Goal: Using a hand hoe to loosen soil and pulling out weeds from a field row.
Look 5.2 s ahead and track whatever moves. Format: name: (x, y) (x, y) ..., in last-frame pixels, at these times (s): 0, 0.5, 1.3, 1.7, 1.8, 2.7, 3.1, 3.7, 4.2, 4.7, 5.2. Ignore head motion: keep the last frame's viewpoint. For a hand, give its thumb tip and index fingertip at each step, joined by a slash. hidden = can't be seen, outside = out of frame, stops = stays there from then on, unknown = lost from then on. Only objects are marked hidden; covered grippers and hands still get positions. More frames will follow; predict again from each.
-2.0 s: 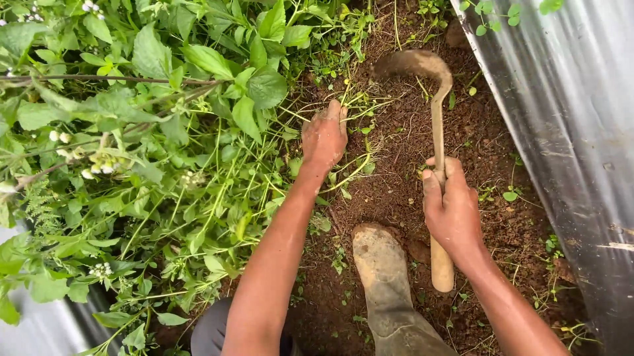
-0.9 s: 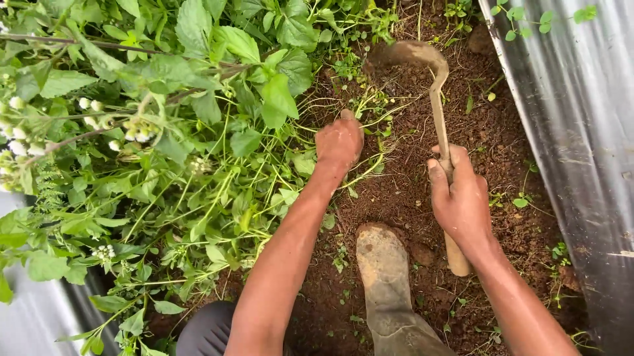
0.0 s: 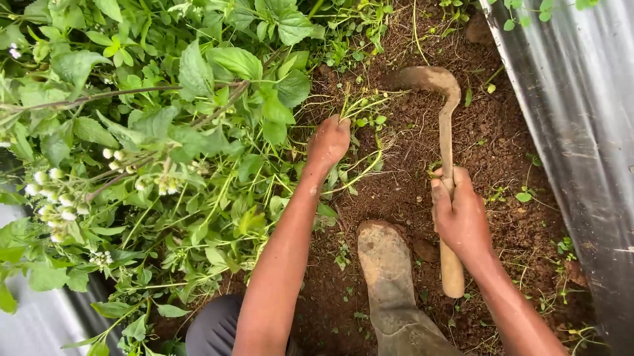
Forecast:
curved hand hoe with wooden handle: (447, 161) (448, 169) (483, 140) (473, 136) (461, 134) (473, 148) (430, 217) (429, 226) (457, 168) (430, 152) (417, 138)
bunch of long-stemmed weeds with roots: (347, 114) (345, 113) (347, 122) (344, 135) (345, 133) (346, 150) (340, 183) (337, 209) (337, 215) stops
left hand: (346, 117)/(342, 122) (343, 118)/(344, 125) (353, 134)/(343, 131) (351, 150)/(341, 147) (350, 151)/(342, 149) (346, 165)/(338, 164) (337, 195)/(327, 188) (328, 222)/(321, 208) (345, 180)/(326, 154) (326, 117)/(319, 91) (318, 127)/(317, 102)
right hand: (439, 189)/(436, 179) (441, 200)/(437, 189) (446, 168)/(442, 158) (448, 171)/(444, 163) (432, 172)/(428, 164) (448, 182)/(448, 179) (422, 241)/(426, 225) (425, 249)/(436, 223) (446, 192)/(449, 186) (422, 179)/(424, 167) (408, 170)/(412, 151)

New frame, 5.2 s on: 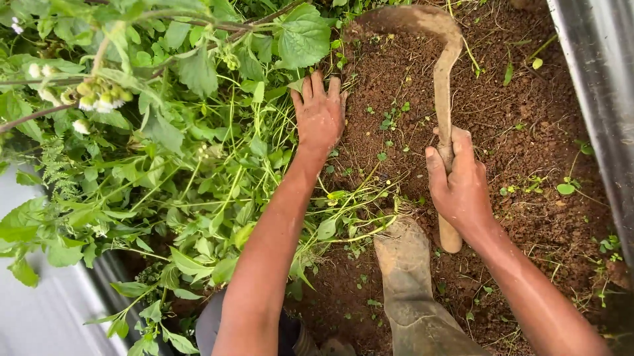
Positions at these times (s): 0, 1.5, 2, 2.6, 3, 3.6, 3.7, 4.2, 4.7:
curved hand hoe with wooden handle: (444, 121) (418, 170) (449, 129) (411, 104) (409, 111) (423, 138) (427, 129) (406, 130) (409, 121)
small clump of leafy weeds: hidden (315, 87) (315, 87) (319, 82) (319, 90) (314, 118) (314, 116) (309, 117) (315, 127)
left hand: (334, 108)/(334, 81) (311, 134)/(327, 125) (339, 113)/(322, 106) (325, 108)/(326, 93) (318, 116)/(326, 102) (314, 149)/(323, 135) (315, 143)/(321, 128) (309, 137)/(291, 107) (315, 149)/(309, 121)
right hand: (432, 156)/(438, 135) (417, 195)/(414, 179) (442, 160)/(444, 142) (410, 133)/(408, 115) (405, 142)/(405, 126) (419, 166)/(418, 146) (423, 160)/(422, 140) (400, 164)/(401, 145) (402, 155)/(403, 133)

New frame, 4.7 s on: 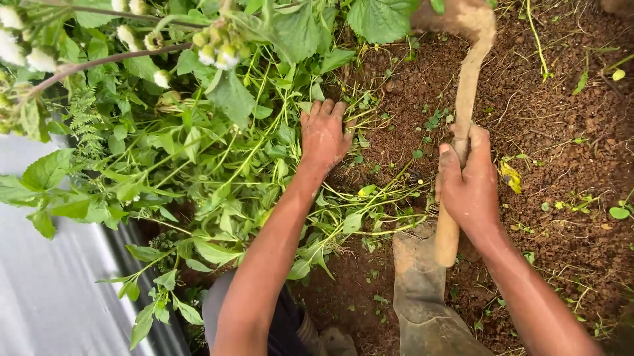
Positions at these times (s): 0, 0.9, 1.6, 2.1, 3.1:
curved hand hoe with wooden handle: (463, 119) (478, 129) (486, 130) (472, 204) (468, 204)
small clump of leafy weeds: (349, 113) (355, 125) (359, 152) (368, 161) (372, 163)
left hand: (346, 135)/(344, 106) (341, 148)/(355, 120) (356, 172)/(348, 131) (389, 214)/(370, 139) (383, 204)/(374, 137)
right hand: (448, 154)/(453, 131) (464, 157)/(471, 146) (466, 167)/(477, 151) (464, 231)/(469, 210) (462, 230)/(472, 200)

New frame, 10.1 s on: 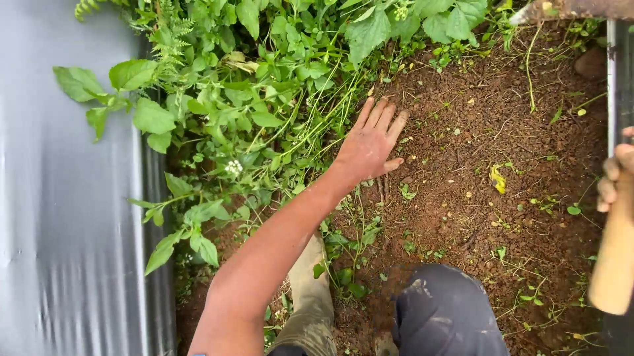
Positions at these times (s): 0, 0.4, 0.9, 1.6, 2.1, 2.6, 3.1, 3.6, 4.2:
curved hand hoe with wooden handle: (628, 138) (481, 121) (455, 103) (441, 126) (441, 123) (456, 115) (460, 118) (439, 132) (456, 115)
bunch of thin green weeds: hidden (371, 78) (366, 86) (362, 93) (362, 97) (362, 102) (356, 108) (353, 110) (342, 117)
left hand: (400, 162)/(404, 117) (375, 139)/(402, 87) (353, 123)/(364, 90) (357, 108)/(352, 109) (359, 113)/(350, 125) (363, 115)/(355, 134) (346, 126)/(342, 137) (348, 131)/(333, 135) (333, 142)/(327, 128)
right hand: (594, 142)/(597, 136) (470, 127)/(470, 119) (445, 114)/(448, 102) (435, 138)/(436, 128) (434, 138)/(437, 126) (440, 134)/(443, 123) (438, 138)/(439, 130) (432, 146)/(436, 136) (436, 132)/(435, 124)

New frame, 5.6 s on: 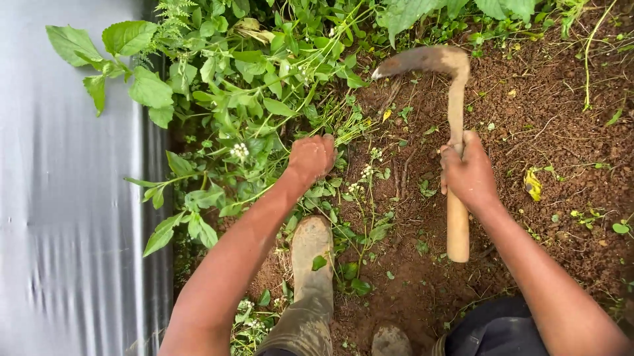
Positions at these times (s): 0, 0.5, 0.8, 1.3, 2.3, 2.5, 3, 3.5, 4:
curved hand hoe with wooden handle: (457, 136) (427, 155) (428, 152) (456, 119) (443, 125) (459, 138) (435, 135) (459, 154) (449, 160)
bunch of thin green weeds: (342, 136) (340, 151) (338, 153) (334, 159) (338, 186) (315, 226) (341, 194) (356, 153) (355, 144)
left hand: (328, 146)/(325, 156) (330, 159)/(326, 170) (328, 164)/(323, 162) (329, 172)/(320, 168) (331, 195)/(330, 181) (307, 221)/(310, 228) (328, 201)/(339, 174) (359, 168)/(343, 119) (336, 149)/(344, 141)
right hand: (448, 152)/(451, 140) (426, 170)/(431, 156) (426, 173)/(427, 162) (439, 143)/(443, 137) (432, 141)/(435, 136) (445, 153)/(450, 150) (428, 153)/(429, 144) (452, 172)/(455, 152) (445, 172)/(445, 162)

